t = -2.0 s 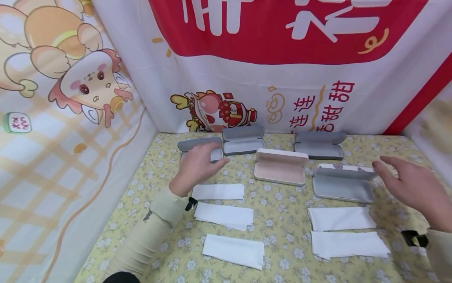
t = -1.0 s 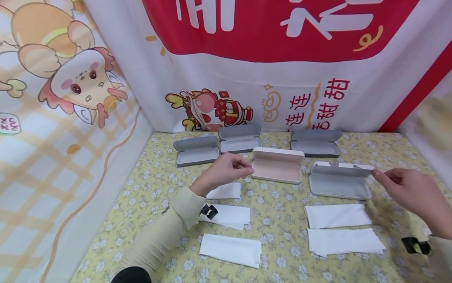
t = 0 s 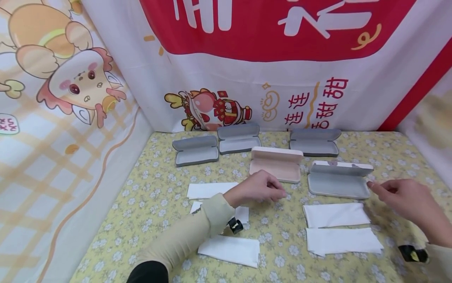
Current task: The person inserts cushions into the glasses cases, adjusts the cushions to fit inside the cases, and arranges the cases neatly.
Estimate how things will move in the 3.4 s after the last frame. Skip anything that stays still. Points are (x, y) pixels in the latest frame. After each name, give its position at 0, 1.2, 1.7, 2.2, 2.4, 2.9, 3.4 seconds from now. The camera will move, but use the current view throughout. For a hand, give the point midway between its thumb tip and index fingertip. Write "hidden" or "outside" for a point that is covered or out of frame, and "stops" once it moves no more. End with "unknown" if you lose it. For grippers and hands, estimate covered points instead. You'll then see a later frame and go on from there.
left hand: (282, 195) (299, 208) (302, 209) (302, 212) (304, 212) (305, 212) (307, 208)
right hand: (370, 190) (362, 207) (356, 210) (355, 210) (355, 209) (353, 207) (357, 207)

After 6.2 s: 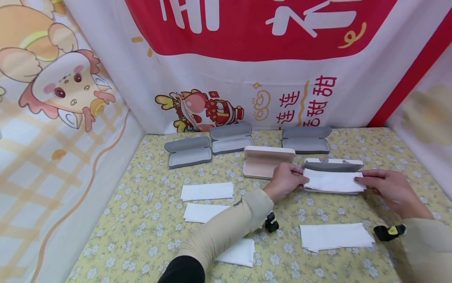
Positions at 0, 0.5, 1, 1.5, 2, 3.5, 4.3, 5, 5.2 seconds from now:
white glasses case with gray spots: (333, 169) (333, 169) (333, 169) (333, 169) (333, 169) (332, 175) (332, 180) stops
left hand: (304, 178) (302, 178) (303, 177) (303, 179) (299, 184) (302, 168) (305, 172) (305, 183) (304, 184)

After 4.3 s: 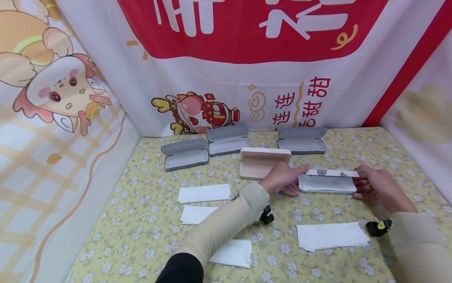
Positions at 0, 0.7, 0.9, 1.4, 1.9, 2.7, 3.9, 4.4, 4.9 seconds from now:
left hand: (300, 172) (301, 183) (300, 184) (295, 190) (295, 199) (298, 216) (297, 234) (298, 232) (302, 236)
right hand: (348, 173) (347, 180) (347, 179) (350, 184) (355, 192) (356, 202) (349, 222) (351, 225) (347, 223)

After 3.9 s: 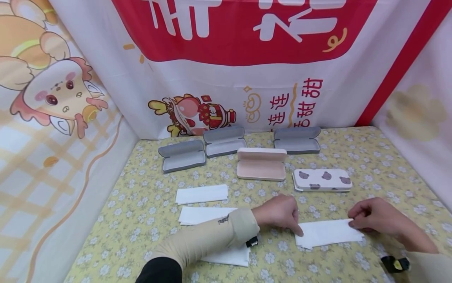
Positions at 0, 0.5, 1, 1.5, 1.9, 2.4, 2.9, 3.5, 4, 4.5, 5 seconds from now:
white folded cloth: (328, 233) (328, 232) (328, 231) (326, 228) (325, 216) (318, 202) (307, 193) (294, 183) (284, 175) (274, 171) (265, 168)
left hand: (294, 231) (295, 229) (299, 233) (299, 226) (298, 213) (288, 199) (279, 191) (268, 181) (258, 173) (250, 168) (241, 163)
right hand: (344, 219) (346, 221) (342, 219) (345, 223) (345, 210) (337, 199) (325, 189) (312, 178) (302, 171) (292, 167) (282, 164)

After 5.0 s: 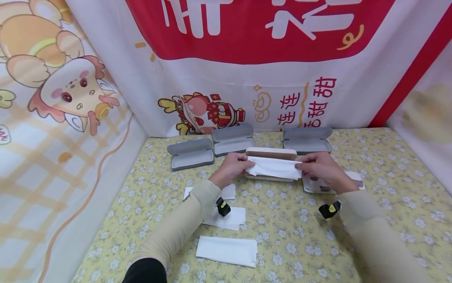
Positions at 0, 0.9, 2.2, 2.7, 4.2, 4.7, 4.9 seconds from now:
left hand: (250, 163) (248, 164) (244, 169) (245, 169) (243, 155) stops
right hand: (291, 165) (287, 166) (288, 168) (287, 169) (289, 152) stops

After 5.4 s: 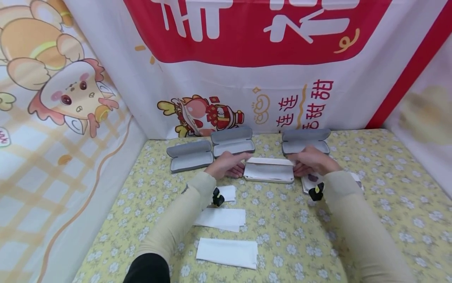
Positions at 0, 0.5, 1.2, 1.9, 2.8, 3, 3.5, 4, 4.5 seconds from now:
white folded cloth: (225, 193) (225, 193) (225, 193) (225, 193) (225, 193) (225, 193) (225, 193) (205, 196) (205, 195)
left hand: (245, 162) (244, 164) (243, 170) (234, 168) (217, 178) (211, 178) (196, 183) (190, 188) (187, 189)
right hand: (286, 162) (284, 165) (287, 169) (282, 161) (250, 174) (243, 177) (227, 184) (227, 188) (227, 189)

